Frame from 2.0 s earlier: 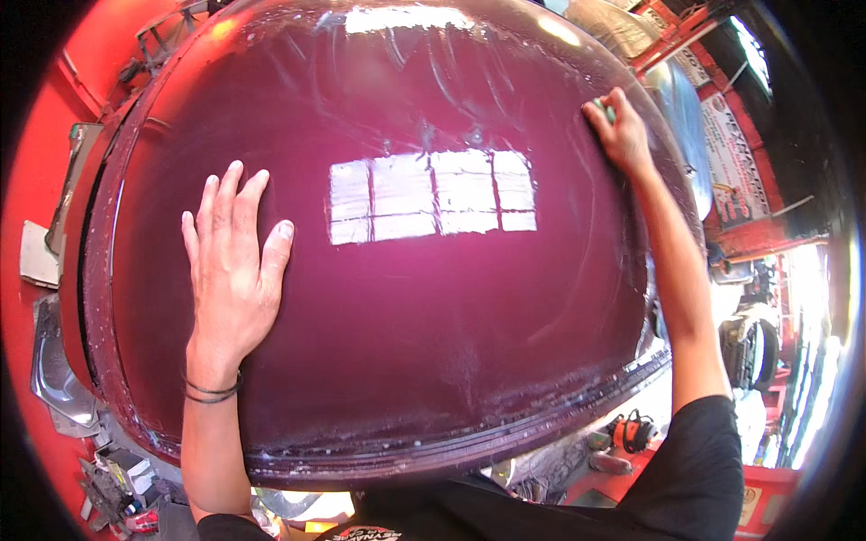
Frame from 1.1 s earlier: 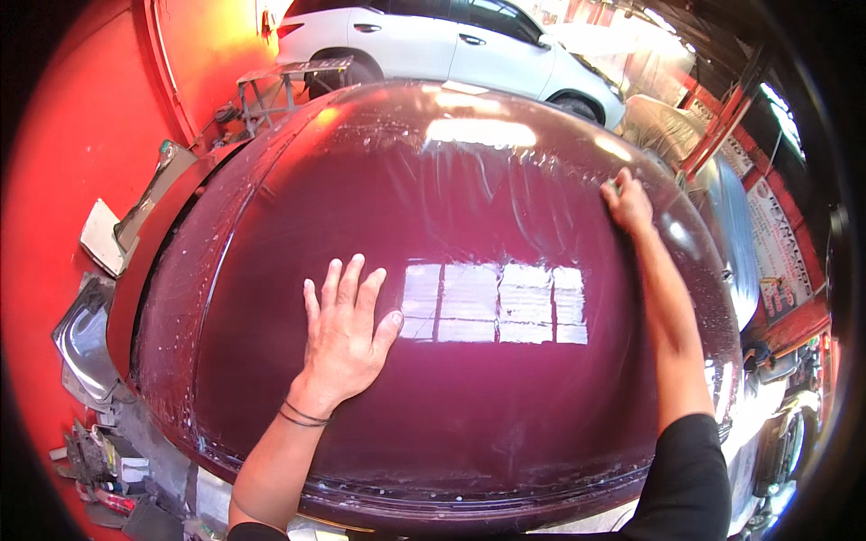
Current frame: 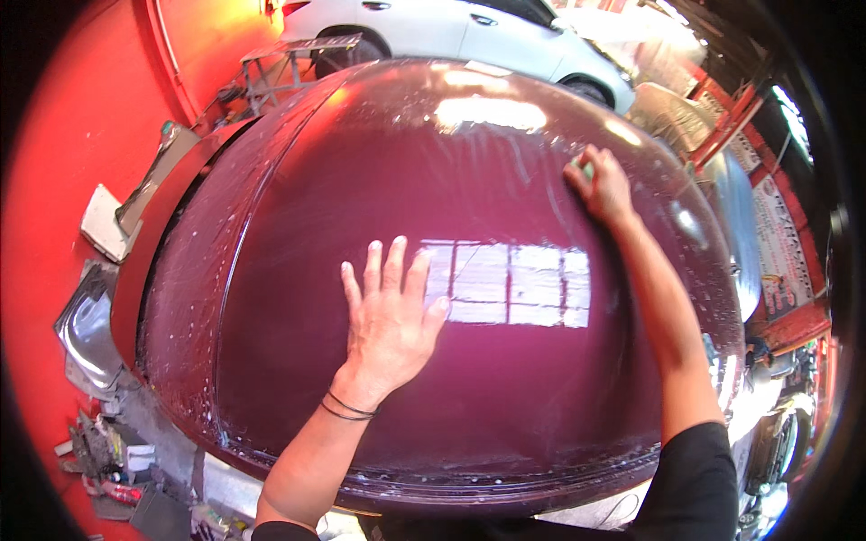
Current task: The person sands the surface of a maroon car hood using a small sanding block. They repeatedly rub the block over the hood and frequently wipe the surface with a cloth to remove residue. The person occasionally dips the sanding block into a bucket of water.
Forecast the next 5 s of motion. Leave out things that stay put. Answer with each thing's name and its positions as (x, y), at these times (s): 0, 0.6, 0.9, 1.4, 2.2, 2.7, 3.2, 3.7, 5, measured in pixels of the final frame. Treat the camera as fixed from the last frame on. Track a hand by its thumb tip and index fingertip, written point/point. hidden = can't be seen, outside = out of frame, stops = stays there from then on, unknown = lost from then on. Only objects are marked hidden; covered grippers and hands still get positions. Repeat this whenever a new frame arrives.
green sanding block with sandpaper: (586, 169) (572, 186) (566, 143) (545, 152) (527, 125) (581, 193) (601, 245) (613, 185) (628, 158)
right hand: (568, 171)/(584, 164) (554, 188)/(570, 180) (550, 142)/(567, 135) (528, 153)/(543, 143) (507, 124)/(523, 113) (561, 195)/(578, 187) (580, 244)/(600, 234) (594, 182)/(611, 177) (613, 154)/(627, 151)

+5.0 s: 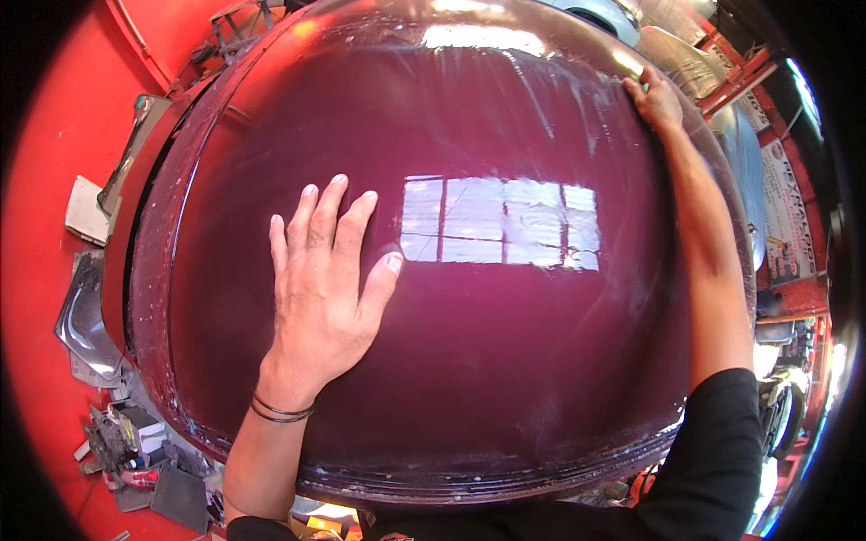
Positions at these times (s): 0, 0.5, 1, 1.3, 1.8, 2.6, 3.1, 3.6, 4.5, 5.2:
green sanding block with sandpaper: (641, 87) (664, 114) (691, 213) (676, 119) (651, 141) (607, 67) (602, 107) (580, 117) (527, 63) (487, 51)
left hand: (386, 265)/(364, 203) (384, 263)/(363, 200) (383, 257)/(366, 196) (377, 261)/(357, 199) (389, 255)/(363, 195) (392, 257)/(367, 197) (400, 257)/(372, 195) (403, 251)/(372, 192) (414, 251)/(379, 191) (419, 249)/(383, 188)
right hand: (623, 79)/(639, 78) (646, 106)/(660, 108) (676, 200)/(693, 200) (662, 110)/(676, 114) (629, 139)/(647, 133) (587, 61)/(606, 59) (575, 106)/(594, 95) (556, 121)/(577, 106) (504, 66)/(524, 53) (464, 52)/(485, 39)

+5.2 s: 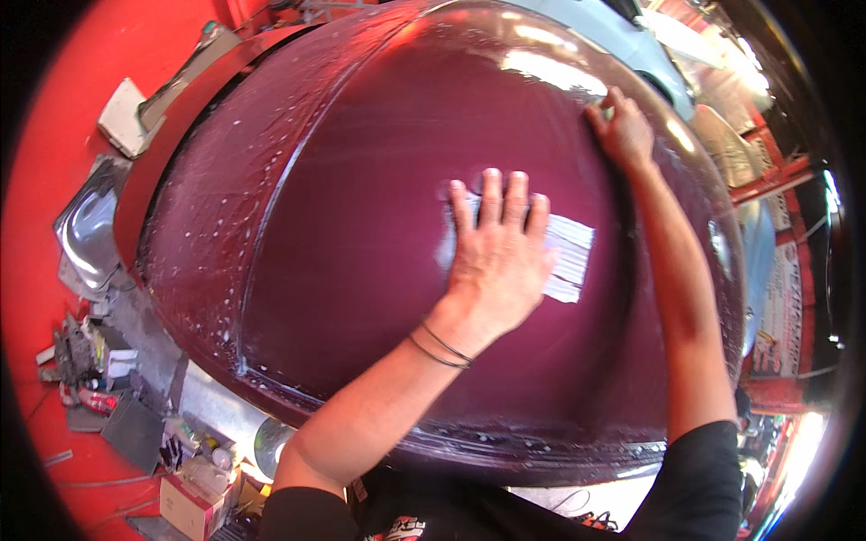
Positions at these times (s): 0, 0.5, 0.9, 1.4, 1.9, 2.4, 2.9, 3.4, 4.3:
green sanding block with sandpaper: (605, 112) (580, 148) (577, 68) (605, 104) (631, 217) (640, 235) (644, 395) (613, 456) (654, 377)
left hand: (550, 251)/(536, 195) (553, 248)/(536, 194) (557, 249)/(541, 196) (553, 250)/(540, 195) (550, 252)/(535, 197) (542, 243)/(529, 189) (560, 286)/(568, 243) (638, 464)/(644, 441) (651, 379)/(669, 368)
right hand: (589, 107)/(605, 101) (557, 148)/(577, 136) (550, 63)/(567, 57) (583, 99)/(602, 95) (609, 210)/(629, 197) (617, 231)/(639, 226) (685, 372)/(662, 364) (655, 423)/(631, 409) (682, 388)/(704, 369)

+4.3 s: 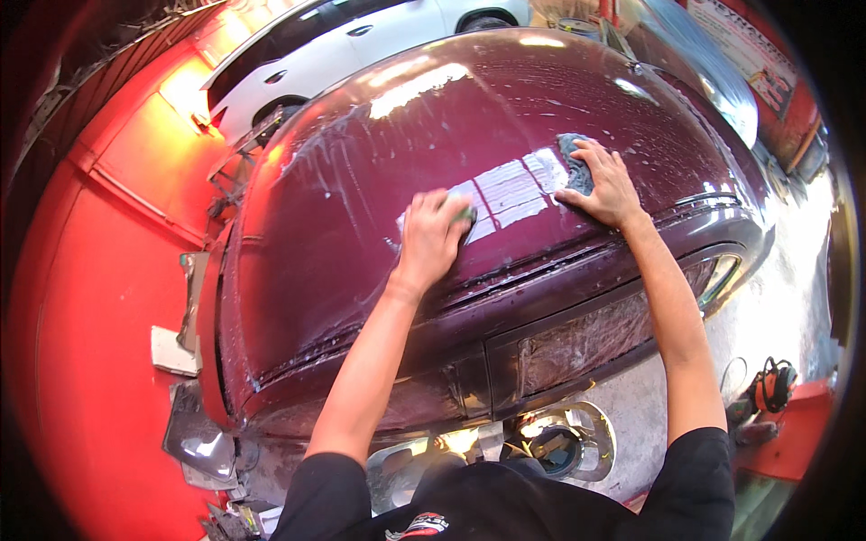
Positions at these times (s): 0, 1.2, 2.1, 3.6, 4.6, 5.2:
green sanding block with sandpaper: (463, 219) (504, 202) (534, 173) (539, 204) (537, 98) (494, 163)
blue-grey cloth: (576, 164) (600, 142) (634, 128) stops
left hand: (465, 223)/(467, 201) (505, 214)/(513, 190) (531, 181)/(536, 160) (540, 216)/(547, 194) (522, 74)/(535, 74) (454, 139)/(496, 140)
right hand: (559, 192)/(576, 155) (584, 105)/(608, 113) (584, 144)/(599, 129) (572, 124)/(573, 111) (545, 100)/(543, 97) (513, 163)/(512, 145)

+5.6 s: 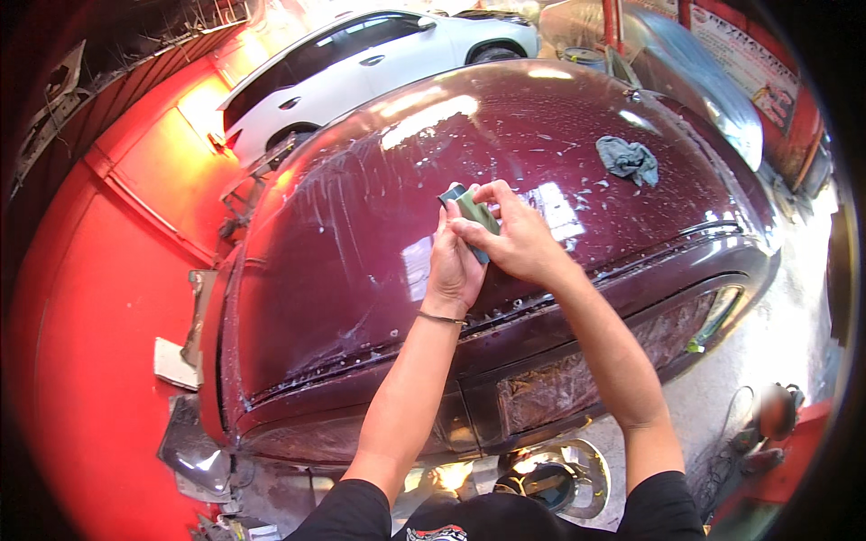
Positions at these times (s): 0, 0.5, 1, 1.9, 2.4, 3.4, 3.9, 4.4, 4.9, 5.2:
green sanding block with sandpaper: (471, 220) (521, 223) (520, 210) (494, 102) (486, 108) (468, 112) (463, 97) (452, 104) (443, 141) (446, 109)
left hand: (433, 201)/(463, 189) (422, 204)/(420, 188) (393, 216)/(381, 207) (402, 232)/(382, 214) (401, 230)/(381, 210) (400, 227)/(380, 209) (402, 230)/(382, 209) (403, 228)/(384, 209) stops
right hand: (459, 228)/(479, 198) (518, 235)/(534, 208) (509, 216)/(528, 205) (481, 107)/(494, 97) (475, 115)/(487, 104) (459, 118)/(471, 106) (451, 102)/(463, 91) (444, 111)/(454, 101) (436, 147)/(444, 132) (437, 114)/(448, 103)

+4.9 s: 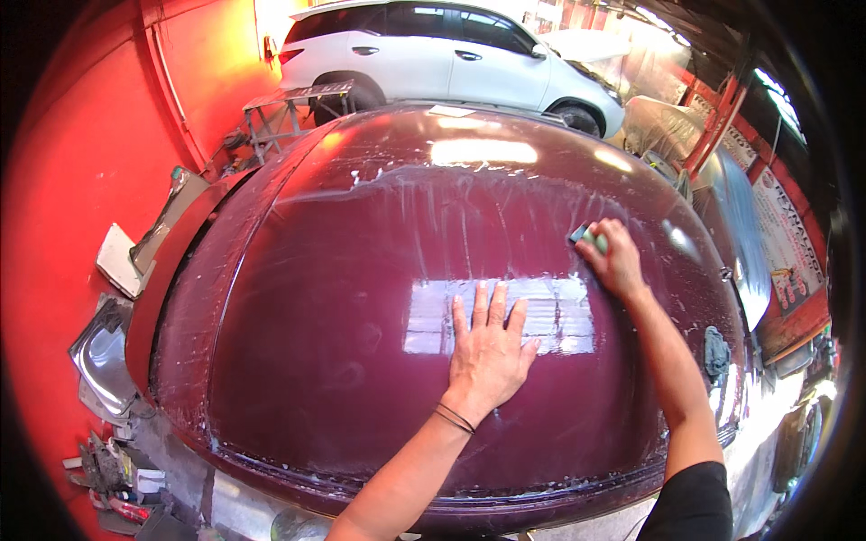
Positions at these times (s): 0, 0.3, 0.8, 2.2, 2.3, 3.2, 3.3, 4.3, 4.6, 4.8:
green sanding block with sandpaper: (591, 239) (592, 192) (618, 198) (631, 218) (630, 225) (633, 302) (635, 315) (666, 291) (653, 429) (668, 349)
right hand: (581, 241)/(596, 230) (581, 192)/(596, 187) (602, 197)/(616, 193) (622, 217)/(635, 213) (621, 227)/(636, 222) (625, 302)/(642, 294) (626, 313)/(644, 303) (654, 292)/(671, 287) (644, 419)/(665, 410) (657, 352)/(674, 346)

